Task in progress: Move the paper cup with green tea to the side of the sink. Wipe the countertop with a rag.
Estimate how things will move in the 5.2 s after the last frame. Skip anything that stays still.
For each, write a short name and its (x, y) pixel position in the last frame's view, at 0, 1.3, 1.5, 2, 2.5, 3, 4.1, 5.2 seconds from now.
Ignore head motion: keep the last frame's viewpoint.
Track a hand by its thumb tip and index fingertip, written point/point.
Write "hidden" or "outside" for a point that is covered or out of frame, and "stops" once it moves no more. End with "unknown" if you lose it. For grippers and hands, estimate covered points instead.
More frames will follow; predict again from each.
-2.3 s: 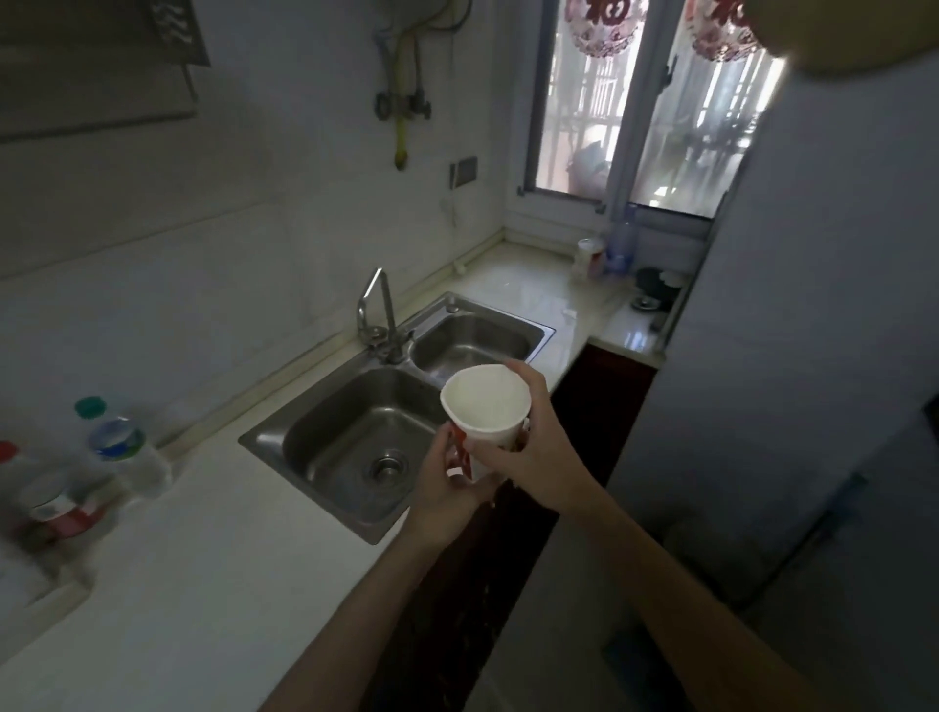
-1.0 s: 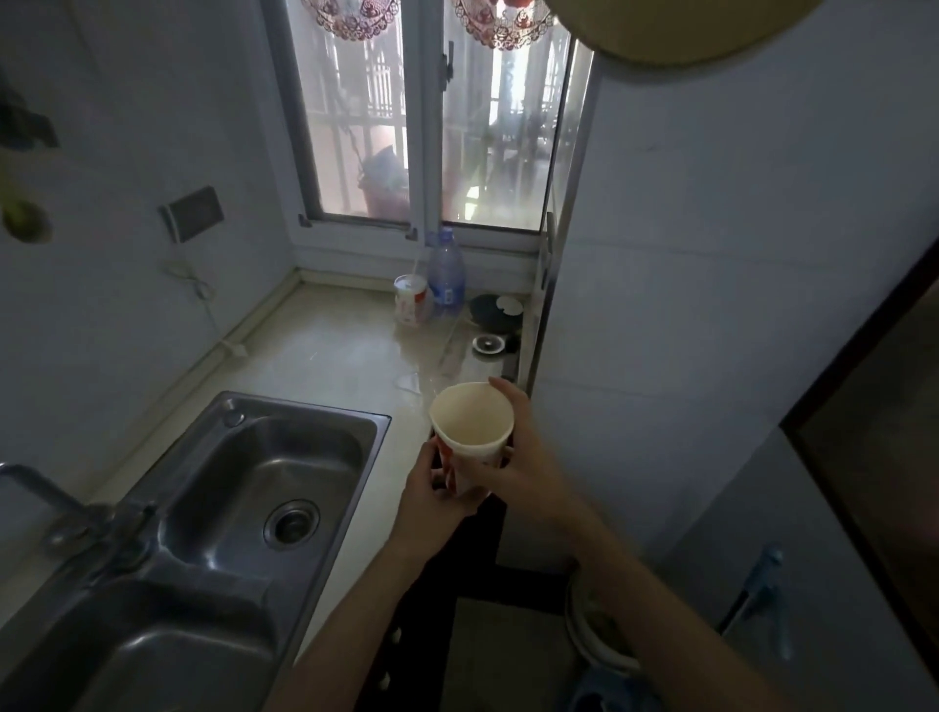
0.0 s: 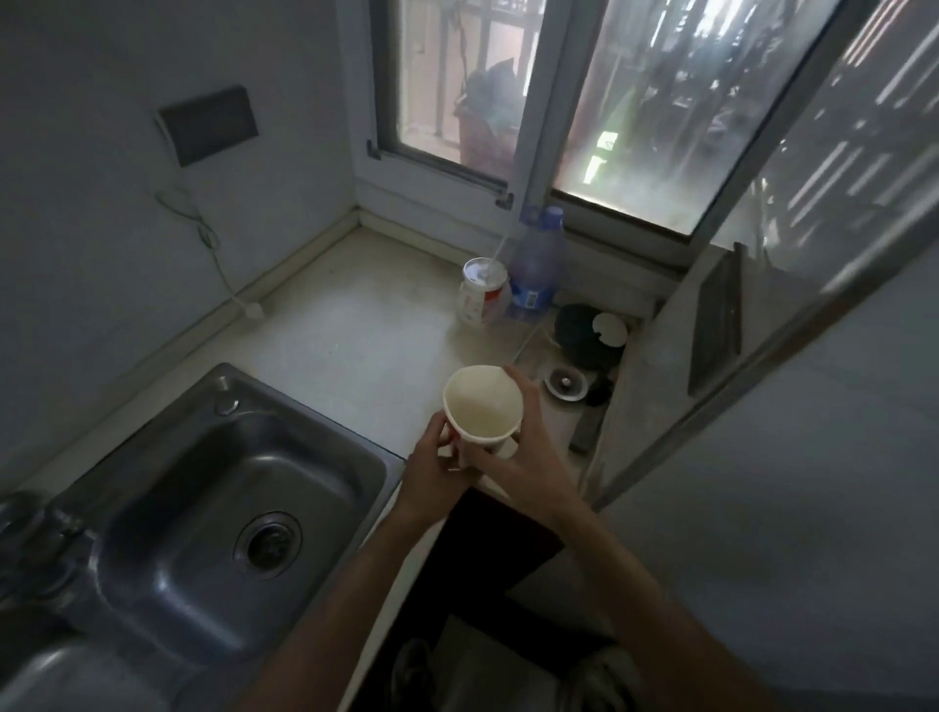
white and red paper cup: (481, 411) (404, 368) (403, 364) (401, 363) (401, 363) (401, 363) hidden hidden
left hand: (492, 464)/(472, 407) (406, 389)/(392, 371) (407, 386)/(381, 360) (345, 389)/(311, 358) (243, 527)/(158, 504) (163, 695)/(60, 685) unknown
right hand: (457, 440)/(501, 366) (388, 383)/(417, 336) (383, 377)/(417, 327) (371, 339)/(379, 291) (282, 503)/(244, 438) (229, 616)/(165, 557) unknown

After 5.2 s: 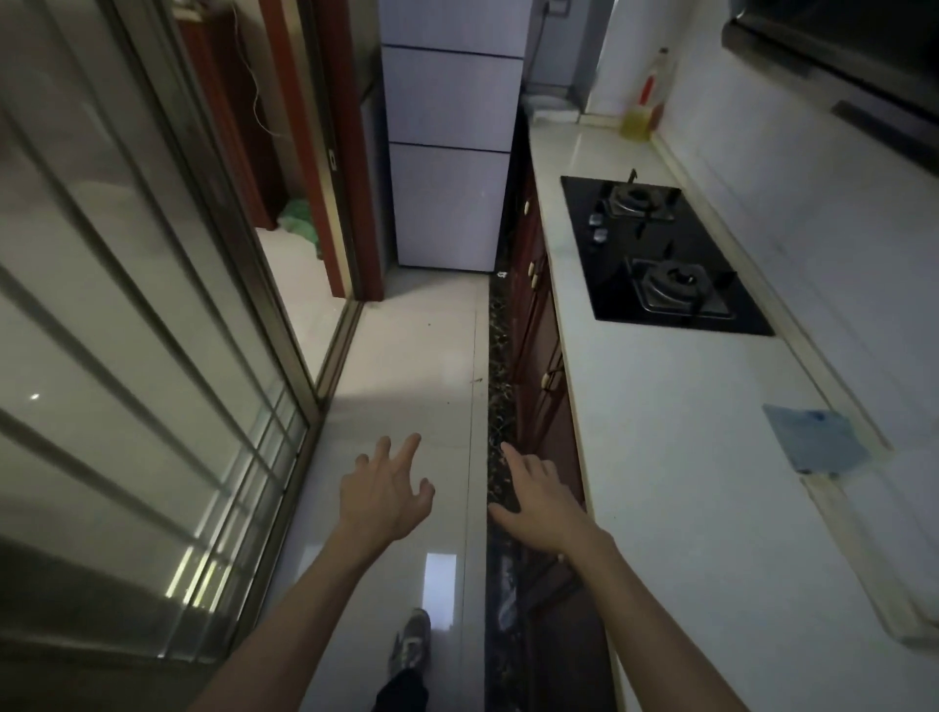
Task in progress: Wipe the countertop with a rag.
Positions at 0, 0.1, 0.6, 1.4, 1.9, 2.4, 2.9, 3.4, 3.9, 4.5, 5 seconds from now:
blue-grey rag: (816, 439) (816, 439) (816, 439) (816, 439) (816, 439) (816, 439) (816, 439) (815, 442) (675, 430) (687, 411) (730, 479)
left hand: (427, 477)/(414, 433) (424, 440)/(412, 400) (436, 345)/(433, 314) (597, 297)/(610, 276) (670, 361)/(698, 356) (667, 377)/(692, 369) stops
right hand: (487, 501)/(505, 437) (478, 465)/(497, 406) (478, 374)/(500, 335) (633, 344)/(667, 332) (673, 416)/(719, 431) (677, 415)/(713, 435) (819, 400)/(838, 419) (799, 413)/(827, 421) (654, 400)/(693, 404) (667, 386)/(703, 390) (718, 448)/(764, 466)

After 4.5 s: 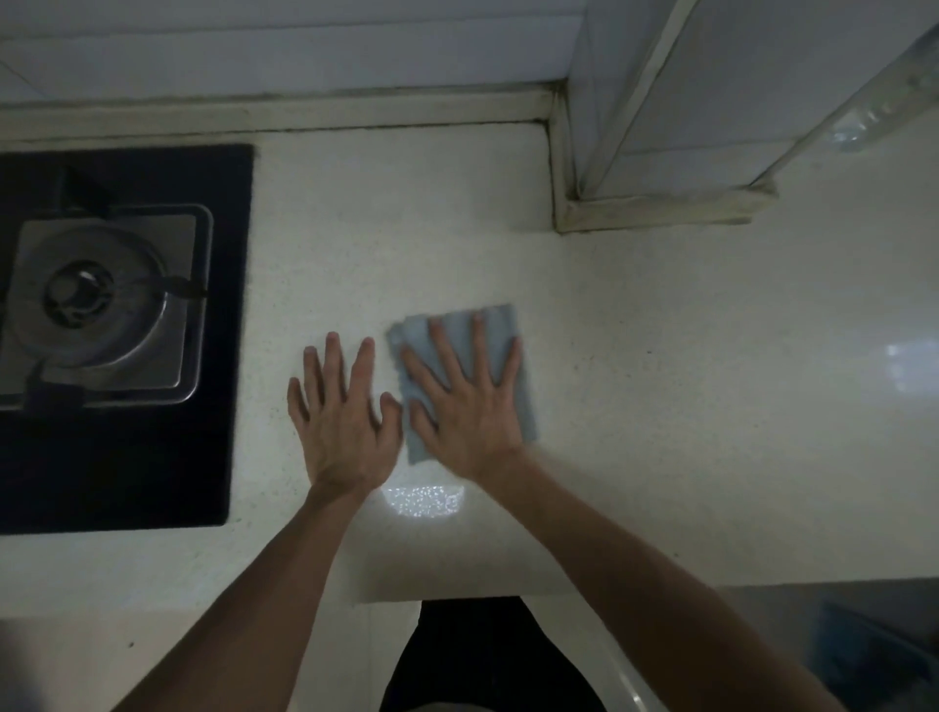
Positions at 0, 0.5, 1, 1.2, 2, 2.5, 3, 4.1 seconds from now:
blue-grey rag: (462, 382) (596, 357) (623, 342) (558, 344) (573, 435) (529, 447) (464, 441) (489, 173)
right hand: (408, 405)/(414, 341) (536, 354)/(565, 294) (570, 347)/(590, 289) (498, 356)/(520, 292) (513, 455)/(525, 387) (466, 465)/(483, 394) (410, 477)/(414, 407) (431, 296)/(429, 239)

